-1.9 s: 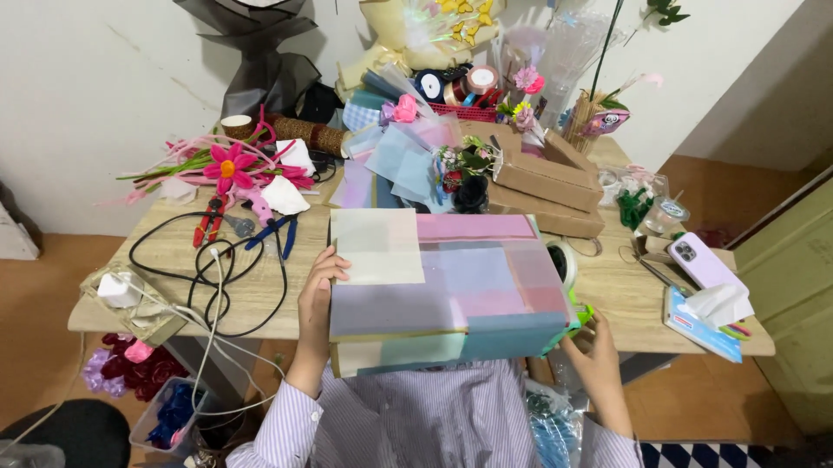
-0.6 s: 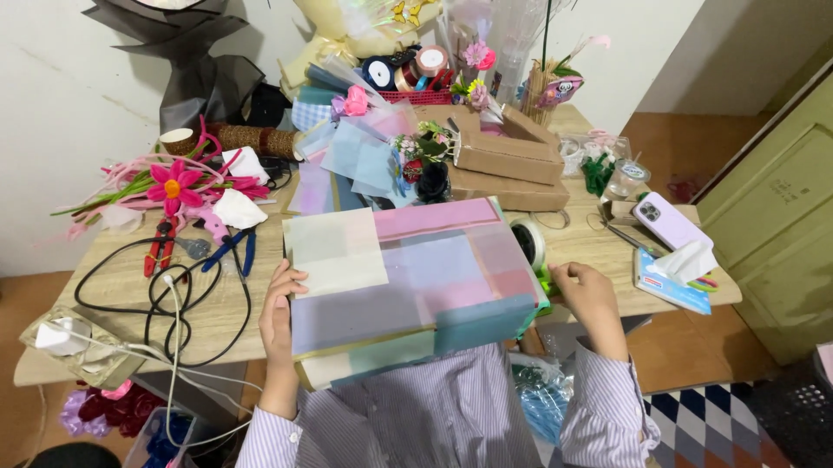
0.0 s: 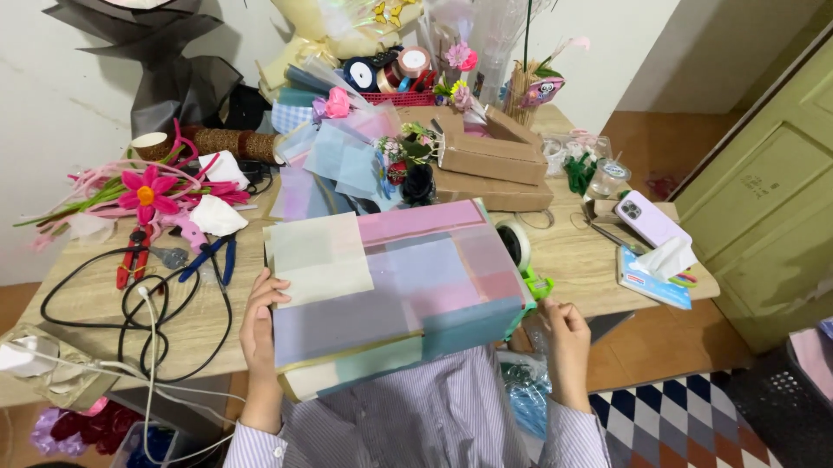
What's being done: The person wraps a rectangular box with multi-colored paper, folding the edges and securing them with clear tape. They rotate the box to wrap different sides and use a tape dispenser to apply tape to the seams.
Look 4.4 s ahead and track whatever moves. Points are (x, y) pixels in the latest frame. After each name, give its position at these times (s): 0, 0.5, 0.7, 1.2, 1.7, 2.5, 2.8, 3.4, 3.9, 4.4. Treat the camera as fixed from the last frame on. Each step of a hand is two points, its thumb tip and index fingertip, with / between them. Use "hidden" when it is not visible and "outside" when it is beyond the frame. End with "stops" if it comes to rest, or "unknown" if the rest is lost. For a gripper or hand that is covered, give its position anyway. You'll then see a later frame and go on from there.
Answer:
box wrapped in multi-colored paper: (394, 294) (395, 293) (395, 295) (397, 295) (381, 316) (390, 328) stops
cream paper square: (320, 260) (318, 258) (319, 258) (323, 255) (322, 288) (334, 299) (329, 310) (318, 308) (321, 310) (326, 308)
strip of clear tape: (535, 294) (538, 301) (539, 327) (508, 257) (304, 230) (325, 241) (317, 251) (291, 251) (297, 251) (302, 248)
left hand: (258, 311)/(286, 301) (262, 305)/(287, 303) (272, 286)/(285, 301) (340, 265)/(340, 240) (324, 287)/(304, 248) (315, 257)/(320, 245) (309, 262)/(321, 256) (274, 248)/(283, 259) (273, 256)/(279, 274) (277, 252)/(282, 272)
right hand: (548, 303)/(551, 325) (544, 302)/(542, 318) (544, 323)/(550, 343) (522, 252)/(528, 270) (307, 230)/(319, 232) (319, 252)/(339, 249) (324, 267)/(333, 255) (298, 267)/(314, 265) (314, 249)/(313, 240) (322, 248)/(340, 237)

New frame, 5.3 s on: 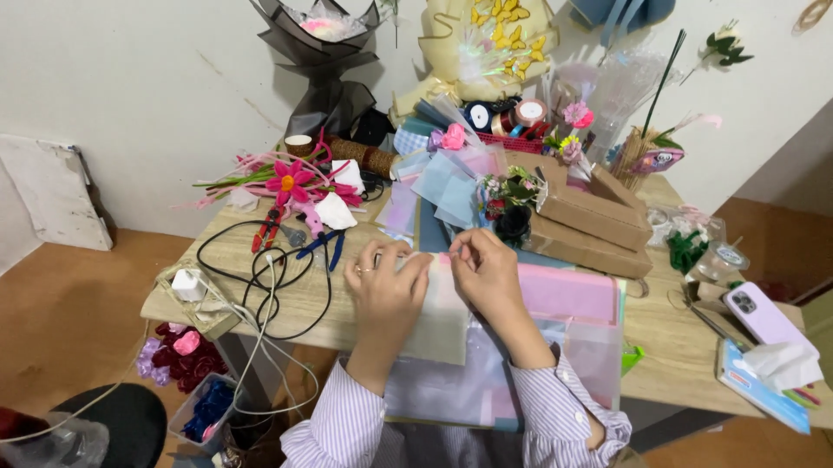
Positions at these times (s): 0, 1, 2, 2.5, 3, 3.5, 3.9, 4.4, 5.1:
box wrapped in multi-colored paper: (497, 343) (482, 326) (476, 322) (477, 321) (485, 316) (480, 316) (479, 315) (478, 317) (493, 308)
cream paper square: (433, 315) (422, 287) (417, 272) (420, 269) (427, 267) stops
strip of clear tape: hidden hidden hidden hidden hidden (623, 358) (620, 364) (620, 365) (608, 386)
left hand: (422, 266)/(428, 263) (378, 263)/(382, 253) (379, 356)/(361, 314) (383, 357)/(361, 314) (395, 355)/(373, 312) (395, 357)/(369, 314) (394, 359)/(367, 317) (393, 363)/(367, 319) (502, 411)/(494, 370)
right hand: (457, 255)/(453, 253) (538, 397)/(538, 354) (648, 356)/(644, 340) (621, 340)/(615, 344) (664, 331)/(656, 339) (646, 371)/(651, 397) (633, 369)/(637, 394) (632, 369)/(635, 395) (622, 385)/(630, 407)

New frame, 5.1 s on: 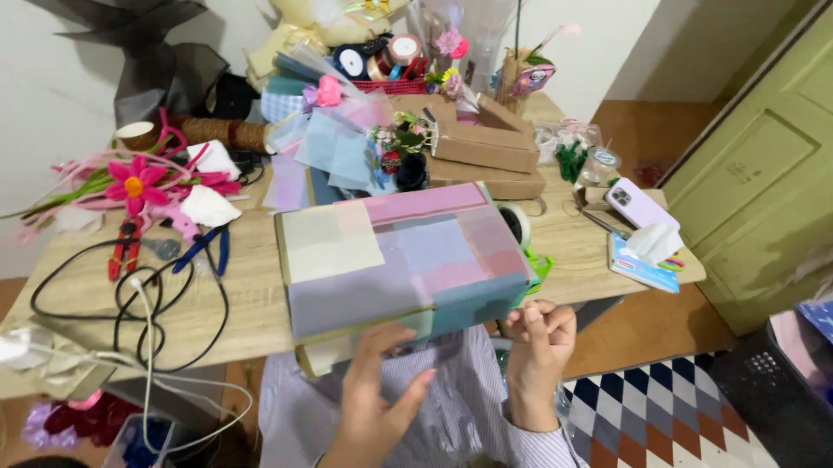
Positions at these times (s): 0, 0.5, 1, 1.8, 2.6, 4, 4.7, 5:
strip of clear tape: (523, 312) (389, 348) (268, 342) (254, 268) (271, 234) (285, 246) (287, 243) (291, 244)
left hand: (428, 372)/(411, 336) (369, 342)/(373, 347) (217, 329)/(247, 327) (232, 252)/(237, 255) (284, 247)/(279, 242) (290, 261)/(264, 248) (291, 259)/(262, 240) (298, 259)/(271, 239)
right hand: (534, 308)/(545, 325) (405, 347)/(428, 359) (300, 358)/(307, 365) (303, 264)/(294, 228) (261, 221)/(263, 220) (284, 229)/(280, 227) stops

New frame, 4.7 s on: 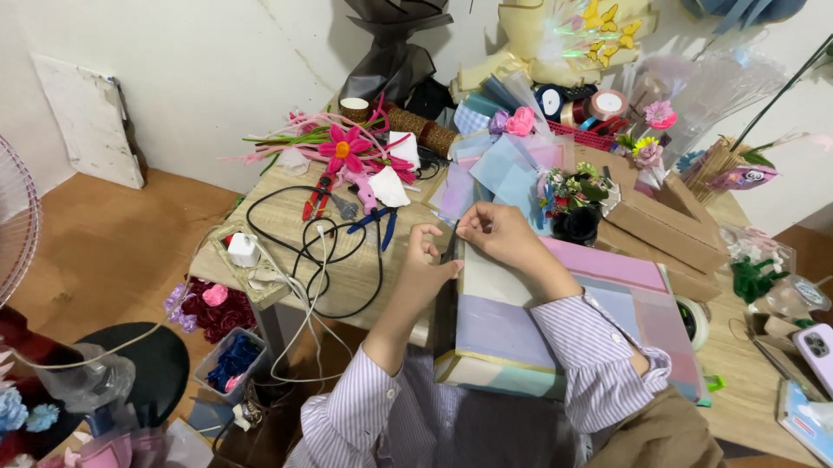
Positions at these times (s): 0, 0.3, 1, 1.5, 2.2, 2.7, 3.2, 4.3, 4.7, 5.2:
box wrapped in multi-colored paper: (557, 319) (557, 319) (557, 319) (560, 321) (568, 330) (545, 325) (542, 322) (522, 319) stops
cream paper square: (495, 276) (495, 276) (495, 276) (510, 269) (522, 277) (504, 264) (510, 263) (490, 257) (502, 261) (501, 260)
left hand: (458, 263)/(438, 235) (458, 263)/(439, 236) (466, 260)/(472, 235) (446, 251)/(455, 232) (475, 289)/(457, 246) (423, 296)/(428, 281) (423, 306)/(415, 278) (547, 374)/(553, 362) (447, 328)/(449, 303) (412, 307)/(415, 295)
right hand: (463, 234)/(462, 229) (460, 236)/(461, 229) (470, 226)/(473, 221) (614, 283)/(605, 274) (601, 344)/(599, 312) (718, 394)/(708, 370) (686, 411)/(679, 391) (670, 430)/(666, 414) (664, 426)/(674, 420) (672, 426)/(666, 413)

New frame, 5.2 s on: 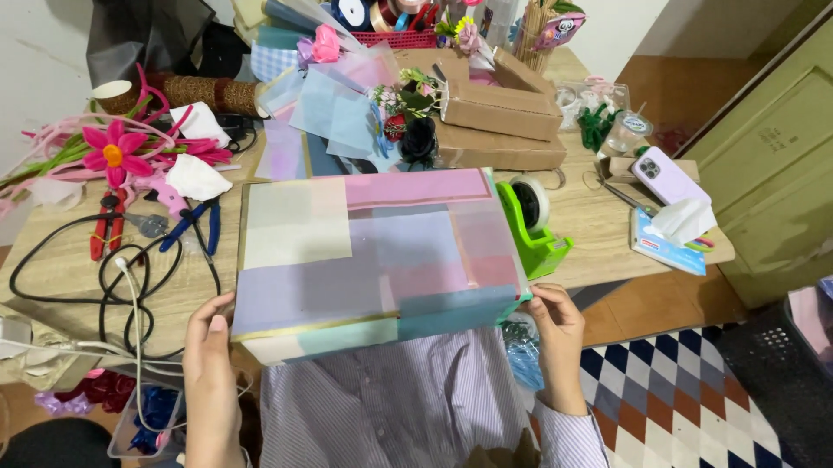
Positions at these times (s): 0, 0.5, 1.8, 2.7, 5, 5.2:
box wrapped in multi-colored paper: (377, 263) (377, 261) (379, 260) (380, 256) (430, 295) (414, 251)
left hand: (217, 313)/(232, 293) (219, 313)/(232, 296) (226, 317)/(233, 296) (223, 274)/(221, 247) (269, 415)/(217, 284) (262, 360)/(210, 269)
right hand: (532, 299)/(527, 289) (528, 297)/(526, 284) (525, 293)/(525, 287) (556, 265)/(527, 237) (547, 401)/(572, 334) (532, 331)/(566, 257)

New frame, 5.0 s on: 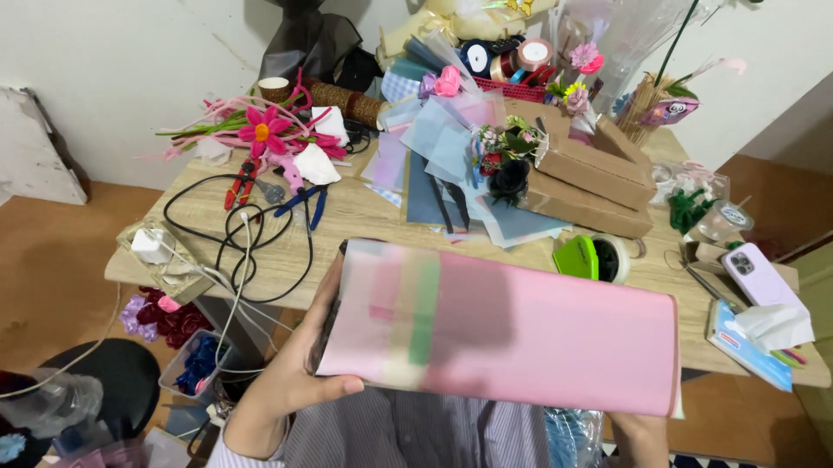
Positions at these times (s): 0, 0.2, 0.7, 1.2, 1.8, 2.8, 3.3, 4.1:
box wrapped in multi-colored paper: (501, 328) (497, 282) (448, 270) (447, 272) (443, 280) (425, 304) (443, 283) (425, 298)
left hand: (361, 381)/(343, 260) (351, 337)/(337, 247) (316, 327)/(310, 280) (310, 292)/(317, 258) (320, 214)/(332, 209) (417, 135)/(407, 117) (445, 164)/(429, 159) (447, 157)/(447, 158)
right hand: outside/(628, 415) (589, 397)/(640, 333) (569, 371)/(581, 313) (539, 360)/(577, 305) (544, 356)/(541, 315) (534, 359)/(542, 346) (540, 338)/(533, 347) (520, 353)/(528, 344)

